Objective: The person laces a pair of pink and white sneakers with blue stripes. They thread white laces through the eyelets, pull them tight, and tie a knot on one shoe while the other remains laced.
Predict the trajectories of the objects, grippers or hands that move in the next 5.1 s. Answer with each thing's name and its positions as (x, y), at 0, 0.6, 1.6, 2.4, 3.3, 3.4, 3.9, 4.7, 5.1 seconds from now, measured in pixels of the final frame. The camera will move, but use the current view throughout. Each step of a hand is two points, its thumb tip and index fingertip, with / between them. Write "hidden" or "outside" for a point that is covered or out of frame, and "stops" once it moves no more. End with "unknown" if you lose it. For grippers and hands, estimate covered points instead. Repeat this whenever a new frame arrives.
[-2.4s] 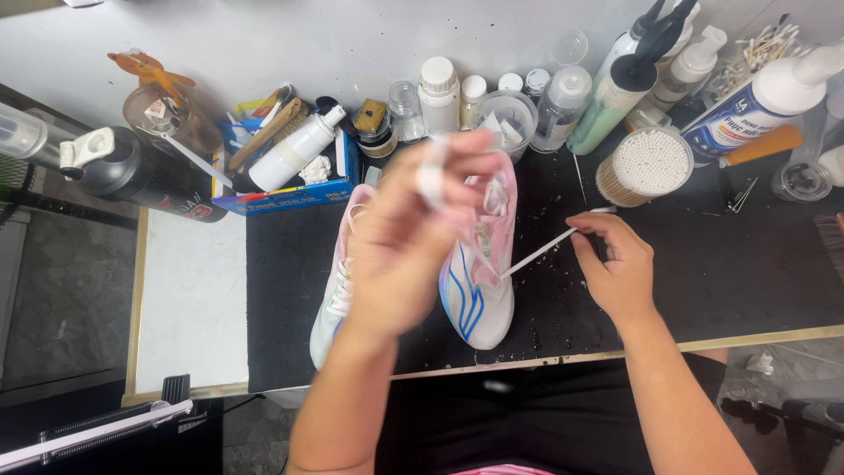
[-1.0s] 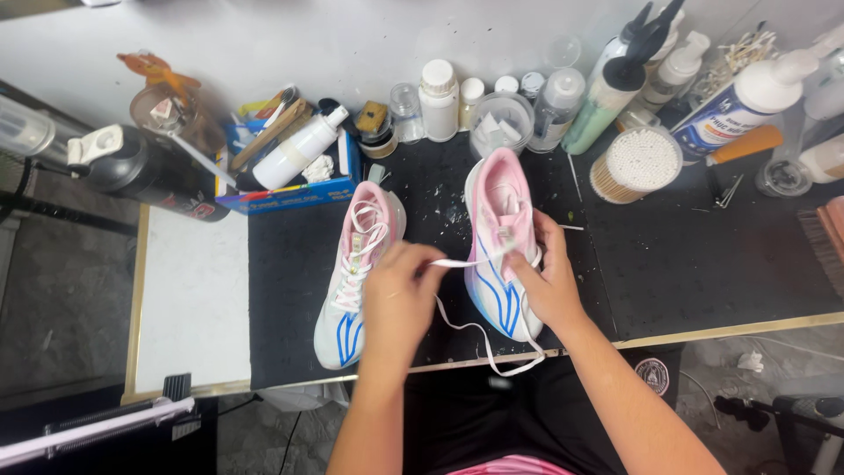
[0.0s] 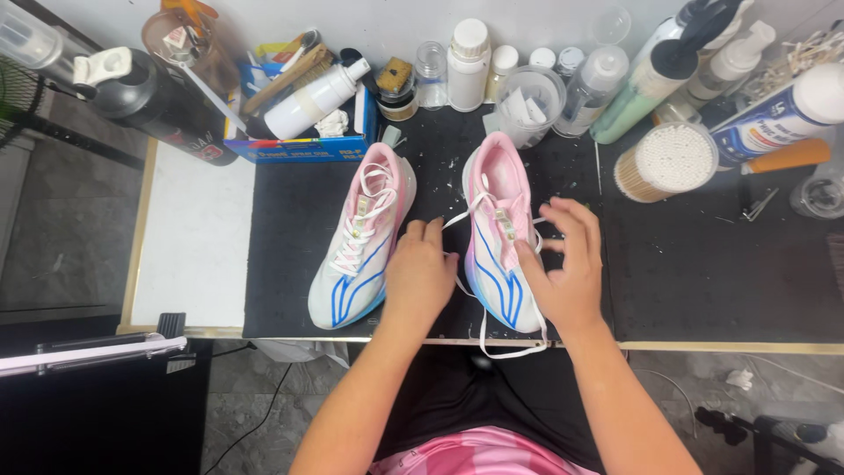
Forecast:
pink and white sneaker with blue stripes: (501, 234) (504, 217) stops
white shoelace: (462, 219) (482, 207) (498, 202) (467, 247) (493, 248) (494, 250) (487, 258) (488, 258) (487, 250)
left hand: (451, 246)/(440, 214) (468, 217)/(457, 206) (490, 221)/(480, 217) (461, 233)/(461, 225) (485, 257)/(485, 248) (487, 258)/(485, 251) (490, 262)/(482, 263) (492, 263)/(490, 263) (492, 254)/(486, 252)
right hand: (518, 246)/(540, 212) (507, 235)/(503, 212) (510, 226)/(510, 206) (519, 242)/(513, 230) (516, 246)/(505, 240) (517, 248)/(507, 243) (512, 259)/(506, 247) (515, 262)/(509, 249) (515, 250)/(508, 240)

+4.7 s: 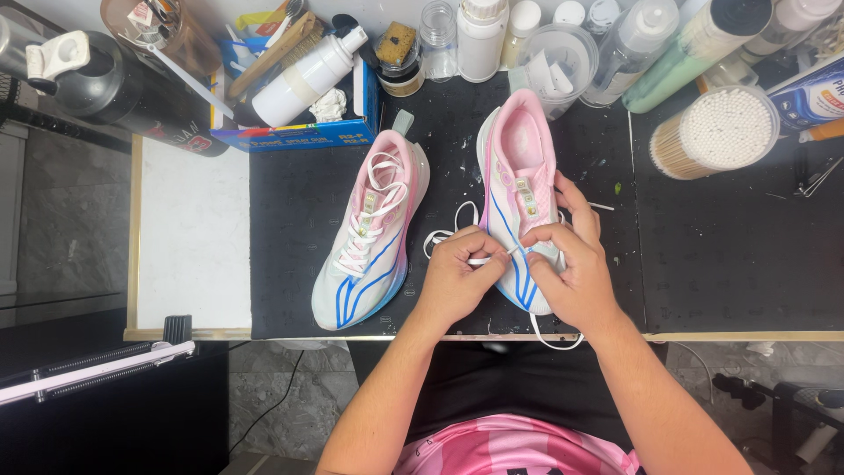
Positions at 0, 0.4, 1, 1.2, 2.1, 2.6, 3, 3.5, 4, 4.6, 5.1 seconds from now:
pink and white sneaker with blue stripes: (520, 202) (518, 204) (515, 205) (519, 202) (519, 209) (512, 221) stops
white shoelace: (501, 255) (500, 248) (520, 242) (521, 239) (534, 237) (548, 221) (539, 228) (546, 246) (530, 238) (526, 213) (525, 211)
left hand: (506, 261)/(503, 261) (506, 253)/(499, 250) (498, 254)/(511, 236) (501, 267)/(508, 237) (522, 273)/(504, 245) (548, 241)/(538, 217) (537, 236)/(543, 221) (539, 245)/(543, 220) (520, 205)/(533, 201) (515, 188)/(534, 181) (527, 195)/(538, 182)
right hand: (531, 259)/(525, 245) (532, 246)/(524, 236) (531, 242)/(522, 231) (529, 242)/(518, 231) (551, 221)/(551, 219) (571, 213)/(568, 204) (552, 235)/(550, 212) (561, 218)/(555, 211) (557, 202)/(553, 191) (548, 226)/(543, 217) (546, 220)/(555, 196)

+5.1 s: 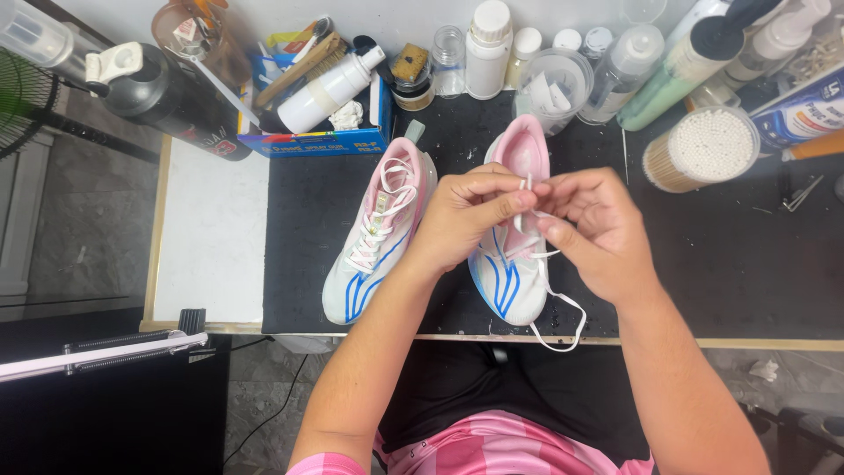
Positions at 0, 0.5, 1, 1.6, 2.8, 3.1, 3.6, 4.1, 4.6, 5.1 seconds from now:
white shoelace: (527, 214) (533, 210) (526, 193) (526, 176) (527, 162) (517, 162) (524, 167) (512, 167) (502, 183) (502, 177)
left hand: (529, 198)/(539, 188) (527, 194)/(533, 173) (526, 170)/(533, 154) (522, 131)/(533, 119) (529, 175)/(528, 187) (517, 137)/(527, 148) (531, 150)/(534, 154) (501, 220)/(487, 182) (492, 313)/(481, 305) (297, 246)/(279, 228)
right hand: (546, 222)/(554, 199) (542, 202)/(550, 182) (541, 189)/(526, 179) (550, 185)/(511, 178) (544, 126)/(531, 136) (532, 166)/(529, 167) (529, 193)/(515, 191) (522, 195)/(513, 189) (508, 202)/(503, 189) (511, 190)/(507, 181)

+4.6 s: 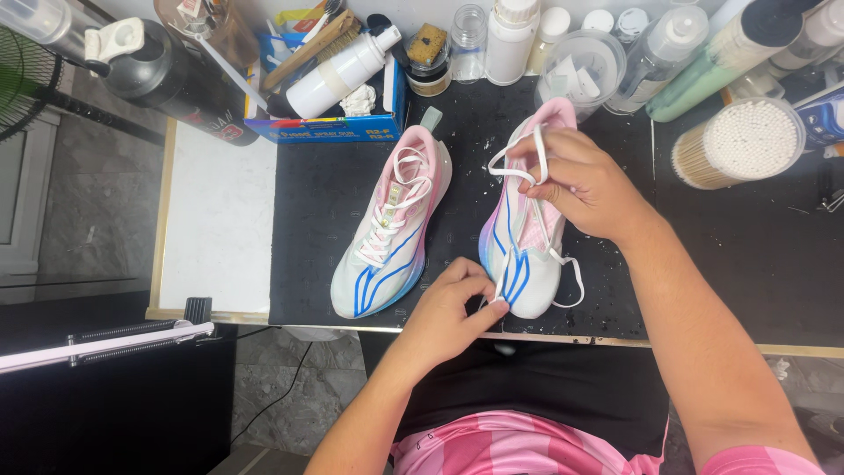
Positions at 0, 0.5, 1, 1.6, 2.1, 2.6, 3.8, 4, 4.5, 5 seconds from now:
white shoelace: (522, 174) (524, 168) (530, 159) (524, 159) (538, 151) (536, 151) (544, 151) (558, 151) (567, 155) (581, 157)
left hand: (505, 311)/(493, 301) (303, 235)/(283, 215) (537, 279)/(482, 215) (494, 363)/(489, 353) (518, 192)/(514, 174) (542, 199)/(532, 190) (551, 166)/(546, 156) (562, 182)/(559, 165) (568, 196)/(568, 174) (528, 212)/(514, 154)
right hand: (527, 195)/(523, 181) (531, 181)/(526, 172) (529, 180)/(523, 169) (520, 179)/(523, 165) (535, 162)/(528, 155) (537, 134)/(536, 129) (542, 201)/(529, 182) (542, 212)/(532, 194) (536, 221)/(528, 205) (547, 176)/(547, 172)

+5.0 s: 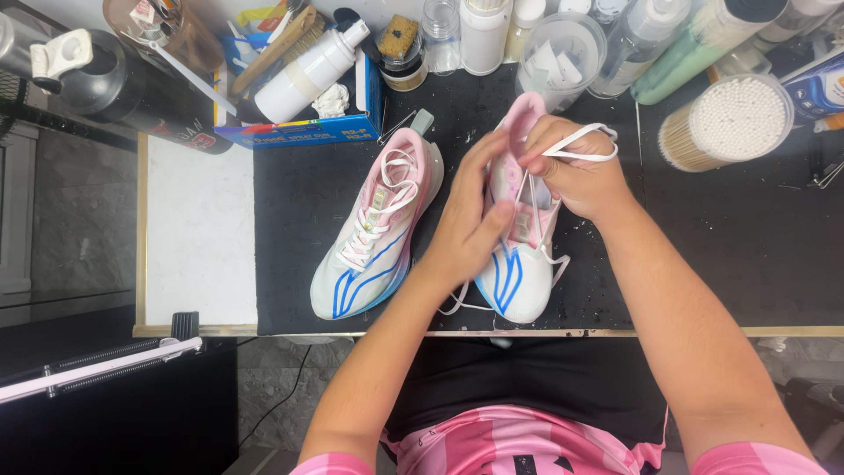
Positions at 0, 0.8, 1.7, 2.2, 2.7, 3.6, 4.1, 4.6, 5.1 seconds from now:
pink and white sneaker with blue stripes: (524, 215) (503, 206) (513, 200) (531, 187) (537, 205) (544, 214) (550, 214) (523, 224) (523, 224)
white shoelace: (561, 150) (545, 148) (539, 149) (570, 100) (592, 101) (651, 155) (645, 154) (532, 179) (533, 182)
left hand: (509, 210)/(492, 151) (493, 240)/(483, 157) (526, 265)/(456, 174) (514, 268)/(451, 177) (500, 274)/(450, 175) (484, 282)/(470, 196) (539, 231)/(523, 220) (506, 205)/(511, 190) (506, 219)/(504, 187)
right hand: (527, 171)/(527, 167) (517, 159)/(519, 160) (522, 158)/(522, 158) (575, 80)/(584, 87) (615, 76)/(619, 82) (731, 68)/(708, 88) (717, 68)/(684, 85) (517, 229)/(511, 185) (507, 214)/(498, 207)

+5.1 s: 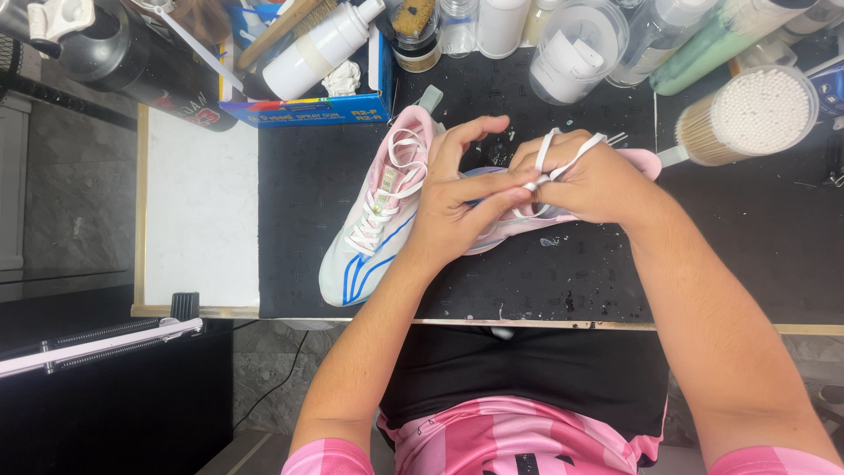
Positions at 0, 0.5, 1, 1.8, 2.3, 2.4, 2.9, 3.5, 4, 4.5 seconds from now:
pink and white sneaker with blue stripes: (534, 211) (541, 196) (545, 192) (548, 194) (550, 214) (547, 211) (544, 221) (553, 218) (549, 216) (554, 209)
white shoelace: (549, 165) (546, 156) (573, 136) (582, 130) (556, 154) (559, 160) (565, 161) (568, 160) (572, 160) (608, 151)
left hand: (519, 202)/(519, 168) (515, 256)/(502, 135) (509, 247)/(496, 150) (532, 244)/(509, 181) (506, 229)/(512, 221) (507, 229)/(513, 219) (504, 244)/(512, 233) (511, 247)/(519, 237) (512, 238)/(515, 232) (515, 228)/(516, 213)
right hand: (520, 198)/(510, 190) (540, 156)/(525, 162) (589, 108)/(573, 122) (616, 72)/(594, 93) (564, 121)/(559, 125) (565, 144)/(564, 143) (568, 137)/(565, 140) (574, 133)/(567, 136) (582, 127)/(577, 131) (643, 115)/(630, 117)

